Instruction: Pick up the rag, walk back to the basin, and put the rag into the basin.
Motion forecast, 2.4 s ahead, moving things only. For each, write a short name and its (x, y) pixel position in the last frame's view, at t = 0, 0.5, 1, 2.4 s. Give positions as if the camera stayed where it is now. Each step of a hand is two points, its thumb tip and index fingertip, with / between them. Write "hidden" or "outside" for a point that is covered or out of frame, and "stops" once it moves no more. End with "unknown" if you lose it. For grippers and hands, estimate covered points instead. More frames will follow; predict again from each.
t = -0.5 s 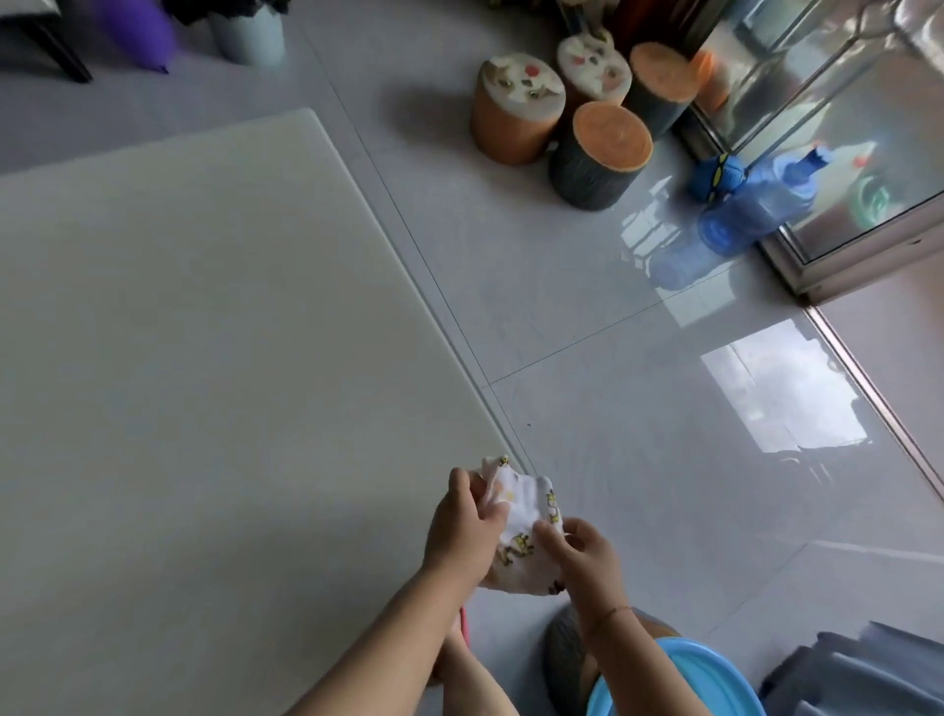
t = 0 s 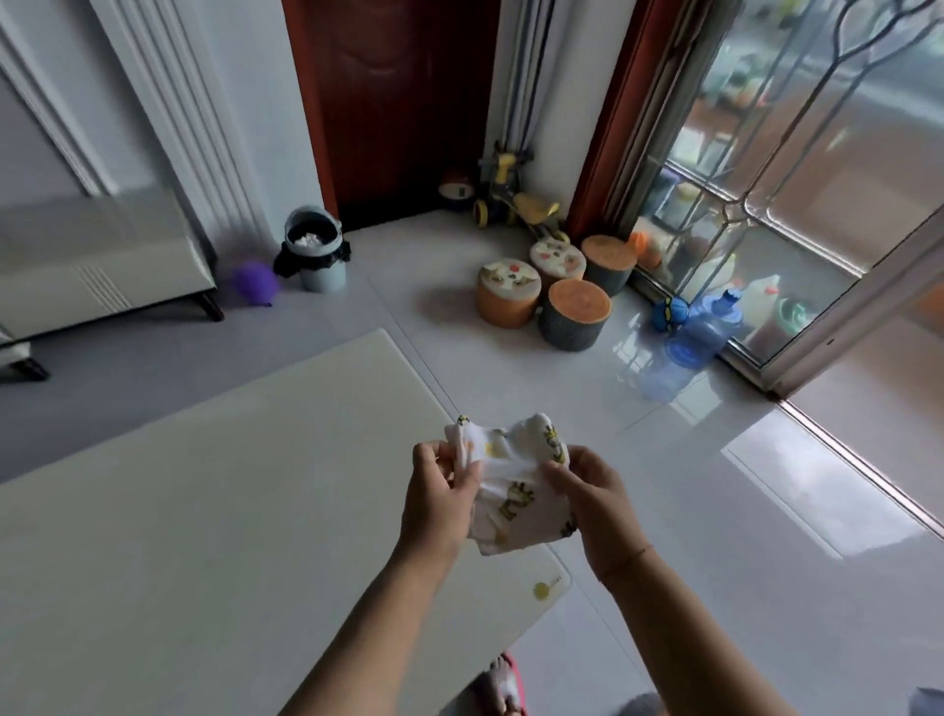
white patterned rag: (512, 486) (704, 658) outside outside
left hand: (478, 457)/(456, 451) (648, 577)/(605, 557) outside outside
right hand: (543, 465)/(541, 463) (778, 648)/(786, 622) outside outside

